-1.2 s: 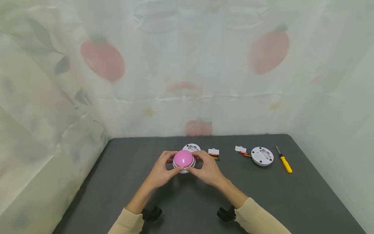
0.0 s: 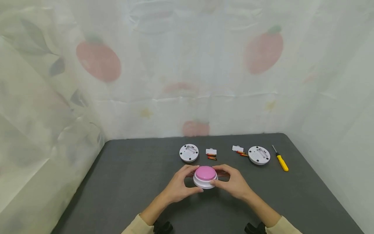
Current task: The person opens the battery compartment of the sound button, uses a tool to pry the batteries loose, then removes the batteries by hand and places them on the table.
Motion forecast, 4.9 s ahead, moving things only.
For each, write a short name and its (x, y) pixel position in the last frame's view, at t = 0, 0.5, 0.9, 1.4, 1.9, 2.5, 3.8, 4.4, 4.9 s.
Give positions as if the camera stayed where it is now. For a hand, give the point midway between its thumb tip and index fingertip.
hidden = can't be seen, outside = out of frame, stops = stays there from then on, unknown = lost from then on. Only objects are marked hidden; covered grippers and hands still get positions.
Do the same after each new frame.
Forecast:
pink and white sound button: (206, 177) (203, 173) (203, 174) (204, 178) (205, 178) (203, 179) (203, 181) (204, 183) (199, 185)

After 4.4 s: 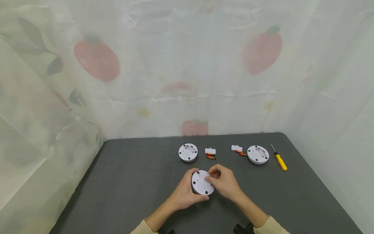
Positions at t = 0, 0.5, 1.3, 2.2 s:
pink and white sound button: (203, 183) (199, 184) (196, 185) (194, 185)
white battery cover: (207, 177) (215, 171) (229, 161) (230, 162)
left hand: (199, 183) (195, 185) (192, 187) (190, 185)
right hand: (203, 178) (212, 170) (226, 160) (241, 161)

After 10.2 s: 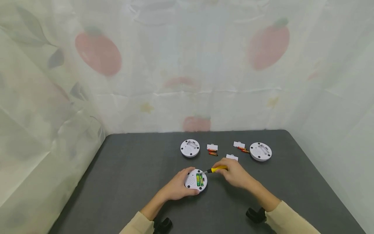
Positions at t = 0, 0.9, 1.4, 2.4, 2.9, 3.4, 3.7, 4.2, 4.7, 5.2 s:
yellow-handled screwdriver: (216, 169) (230, 164) (250, 157) (286, 144) (290, 153) (288, 157) (292, 160) stops
right hand: (210, 171) (227, 168) (249, 162) (287, 146) (292, 155) (289, 161) (287, 156) (278, 148) (255, 151) (237, 160)

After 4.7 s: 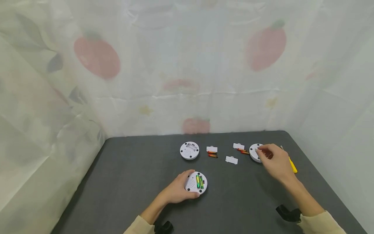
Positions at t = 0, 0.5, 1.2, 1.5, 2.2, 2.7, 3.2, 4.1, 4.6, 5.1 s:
green battery: (202, 182) (201, 182) (201, 183) (201, 182) (201, 183) (202, 181) (202, 179) (221, 170) (230, 168) (235, 165)
right hand: (255, 152) (236, 162) (213, 171) (205, 176) (198, 187) (198, 185) (198, 183) (221, 173) (231, 169) (235, 167)

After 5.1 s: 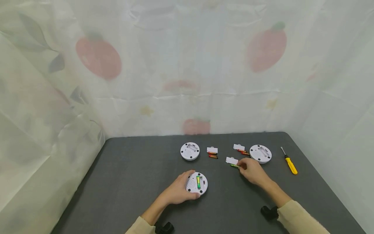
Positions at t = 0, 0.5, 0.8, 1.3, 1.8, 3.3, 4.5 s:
green battery: (199, 183) (198, 183) (198, 183) (198, 183) (199, 183) (201, 183) (221, 174)
right hand: (236, 168) (235, 168) (232, 164) (217, 166) (203, 171) (198, 182) (220, 176)

